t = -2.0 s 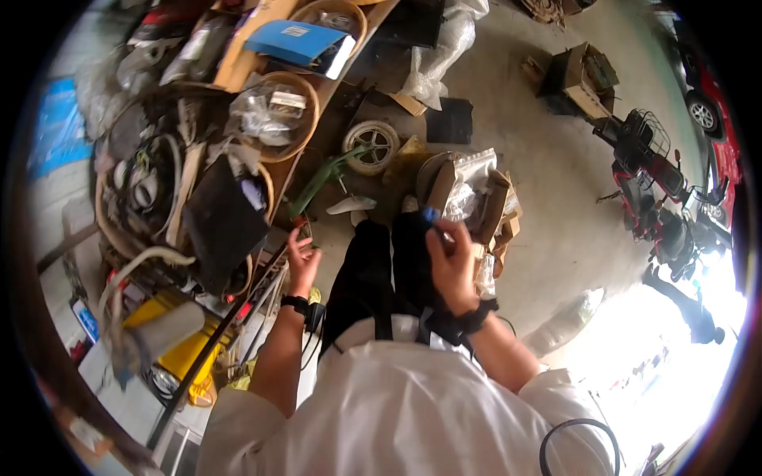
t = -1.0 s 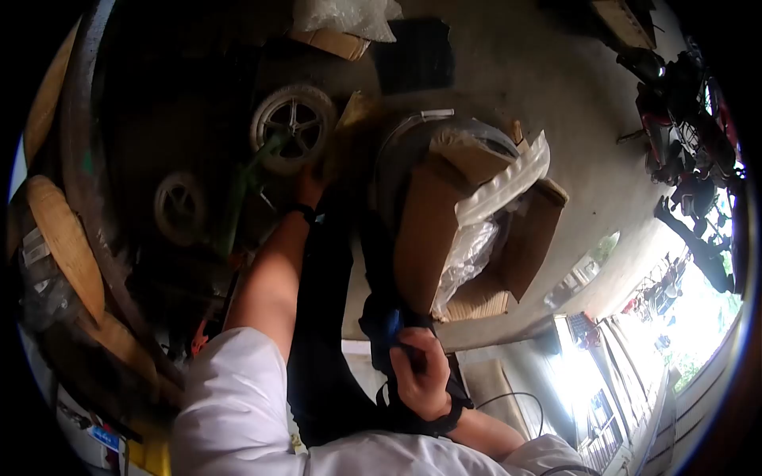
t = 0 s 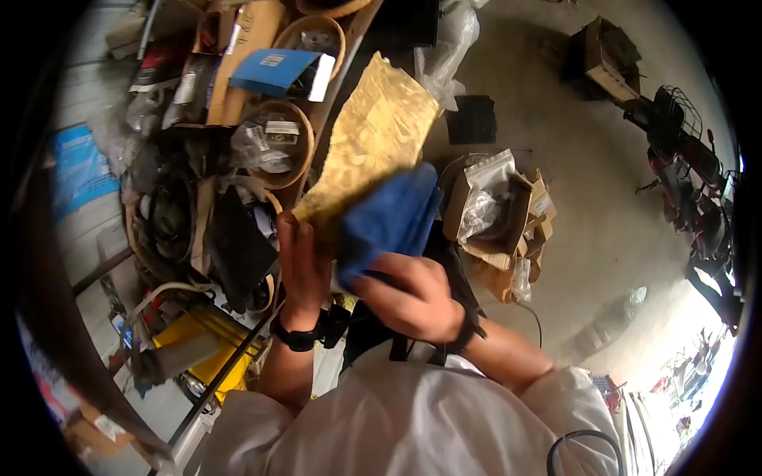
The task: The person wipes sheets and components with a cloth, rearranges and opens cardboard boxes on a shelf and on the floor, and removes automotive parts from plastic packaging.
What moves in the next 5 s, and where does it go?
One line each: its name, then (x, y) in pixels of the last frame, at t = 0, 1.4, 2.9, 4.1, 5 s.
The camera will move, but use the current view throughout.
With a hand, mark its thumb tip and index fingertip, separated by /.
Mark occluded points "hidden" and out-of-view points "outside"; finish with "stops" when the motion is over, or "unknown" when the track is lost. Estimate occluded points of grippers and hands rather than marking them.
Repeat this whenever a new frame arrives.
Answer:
blue cloth: (387, 220) (247, 356) (276, 354) (403, 265) (456, 230)
worn, crumpled yellow-backed sandpaper sheet: (369, 143) (225, 355) (297, 357) (230, 229) (234, 237)
left hand: (324, 227)/(314, 205) (190, 376)/(189, 337) (273, 390)/(239, 354) (229, 247)/(212, 229) (435, 251)/(432, 228)
right hand: (372, 296)/(358, 279) (253, 354)/(240, 352) (265, 325)/(215, 320) (429, 290)/(440, 260) (479, 250)/(495, 217)

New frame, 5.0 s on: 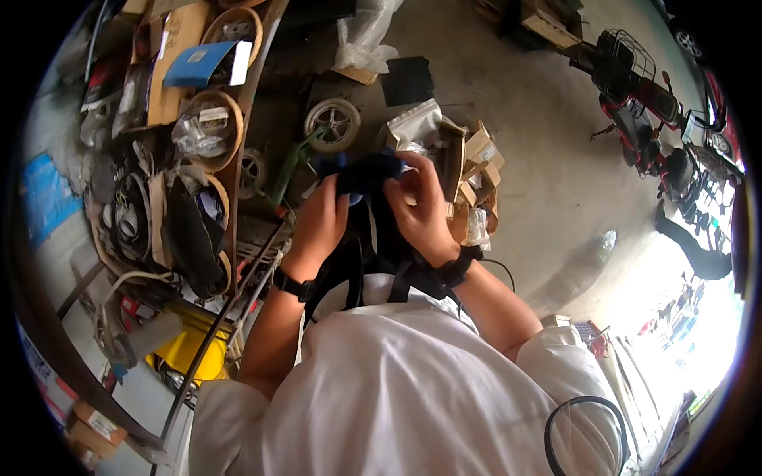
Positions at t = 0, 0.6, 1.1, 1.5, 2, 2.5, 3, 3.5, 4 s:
blue cloth: (363, 174) (435, 133) (491, 179) (489, 186) (490, 182) (492, 181) (487, 180) (504, 152) (494, 170)
black sandpaper sheet with printed yellow back and torn edge: (407, 81) (407, 81) (407, 81) (407, 81) (413, 78) (414, 79) (417, 78) (400, 50) (386, 159)
left hand: (348, 197)/(342, 176) (355, 103)/(349, 93) (392, 91)/(384, 94) (393, 94)/(385, 95) (396, 91)/(382, 92) (400, 89)/(385, 89) (401, 85)/(397, 85) (374, 60)/(373, 46) (342, 161)/(344, 138)
right hand: (387, 188)/(398, 154) (463, 142)/(448, 134) (512, 182)/(496, 176) (511, 190)/(498, 183) (509, 186)/(497, 179) (510, 183)/(499, 179) (514, 186)/(503, 182) (511, 158)/(513, 157) (491, 178)/(507, 165)

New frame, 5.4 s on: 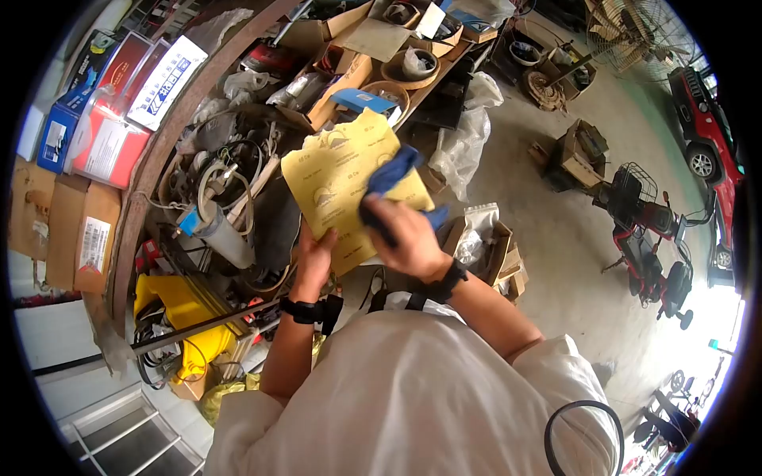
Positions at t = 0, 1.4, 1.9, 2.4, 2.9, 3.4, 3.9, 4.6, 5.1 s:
blue cloth: (391, 190) (381, 141) (368, 172) (309, 239) (404, 183) (412, 236) (409, 239) (383, 256) (358, 241)
black sandpaper sheet with printed yellow back and torn edge: (351, 184) (331, 205) (332, 215) (315, 175) (311, 191) (335, 203) (283, 200) (286, 202) (308, 199)
left hand: (334, 229)/(323, 204) (319, 252)/(310, 235) (300, 252)/(289, 228) (300, 241)/(296, 222) (258, 253)/(274, 232) (302, 236)/(310, 222) (294, 232)/(289, 208) (279, 240)/(276, 221) (311, 240)/(308, 216)
right hand: (374, 231)/(371, 198) (383, 143)/(392, 122) (368, 174)/(370, 144) (333, 254)/(315, 228) (398, 187)/(405, 170) (406, 200)/(406, 197) (397, 219)/(401, 217) (371, 241)/(377, 242) (340, 221)/(342, 218)

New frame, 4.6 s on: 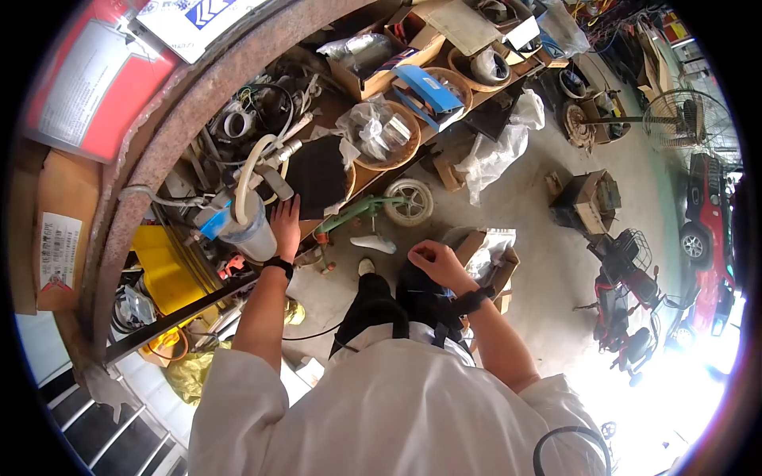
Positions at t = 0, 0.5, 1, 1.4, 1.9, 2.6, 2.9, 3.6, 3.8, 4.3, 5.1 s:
blue cloth: (419, 274) (410, 263) (436, 268) (428, 246) (462, 255) (454, 226) (450, 241) (494, 255) (477, 263) (494, 265) (536, 332)
black sandpaper sheet with printed yellow back and torn edge: (312, 176) (361, 196) (423, 200) (347, 170) (301, 185) (304, 177) stops
crinkled clear plastic bag: hidden hidden hidden hidden hidden (480, 265) (480, 265) (480, 265) (480, 265) (480, 265) (495, 270)
left hand: (292, 216)/(295, 194) (344, 238)/(348, 211) (398, 244)/(404, 217) (340, 222)/(342, 187) (314, 217)/(311, 191) (444, 224)/(450, 207) (442, 229)/(460, 225) (484, 245)/(486, 235) (475, 262)/(469, 253) (486, 265)/(485, 253) (486, 265)/(491, 252)
right hand: (411, 256)/(414, 255) (400, 239)/(391, 227) (427, 235)/(430, 214) (399, 235)/(397, 206) (446, 233)/(447, 213) (460, 228)/(476, 199) (455, 249)/(464, 231) (497, 269)/(502, 257) (480, 276)/(477, 269) (507, 269)/(503, 270) (540, 330)/(543, 324)

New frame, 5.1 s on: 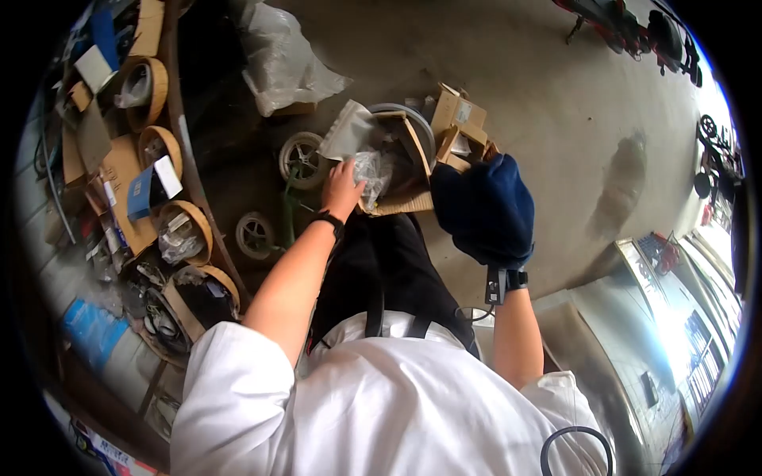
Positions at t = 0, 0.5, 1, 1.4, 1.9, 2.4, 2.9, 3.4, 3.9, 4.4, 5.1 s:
blue cloth: (486, 209) (471, 225) (468, 230) (464, 231) (445, 182) (466, 233) (414, 218) (364, 241) (375, 247) (453, 242) (439, 148)
frosted white plastic parts bag: (349, 131) (349, 131) (350, 131) (390, 141) (498, 231) (376, 206) (372, 276) (289, 223) (327, 262) (344, 194) (358, 156)
left hand: (362, 179)/(352, 160) (338, 182)/(339, 174) (339, 149)/(305, 134) (406, 179)/(397, 181) (475, 292)/(476, 290) (329, 275)/(329, 242) (325, 303)/(329, 306) (279, 242)/(285, 225) (328, 292)/(340, 265) (326, 208)/(332, 201) (357, 163)/(322, 143)
right hand: (487, 202)/(489, 182) (490, 225)/(495, 208) (482, 235)/(487, 220) (472, 221)/(478, 207) (475, 218)/(481, 201) (434, 202)/(435, 177) (389, 217)/(382, 194) (344, 234)/(338, 210) (353, 224)/(353, 196) (440, 227)/(439, 202) (425, 153)/(417, 139)

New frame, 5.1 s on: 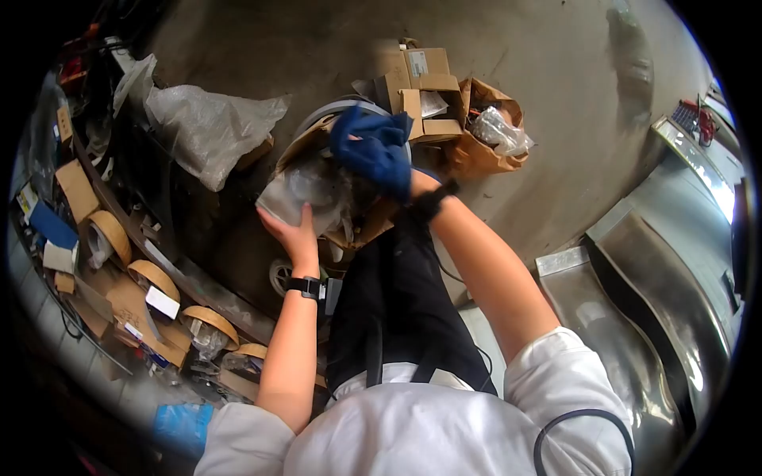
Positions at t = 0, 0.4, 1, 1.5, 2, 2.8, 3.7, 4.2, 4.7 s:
blue cloth: (374, 149) (409, 166) (444, 190) hidden hidden hidden hidden hidden outside
frosted white plastic parts bag: (304, 196) (308, 197) (314, 204) (317, 211) (323, 341) hidden outside outside outside
open brown cardboard box: (339, 184) (339, 184) (346, 180) (346, 186) (319, 297) hidden outside outside outside
left hand: (305, 205)/(260, 206) (270, 206)/(271, 198) (292, 173)/(285, 161) (290, 176)/(291, 160) (284, 318)/(287, 327) unknown
right hand: (359, 165)/(339, 154) (403, 173)/(392, 157) (403, 218)/(412, 207) (392, 206)/(400, 189) (393, 270)/(370, 239) unknown

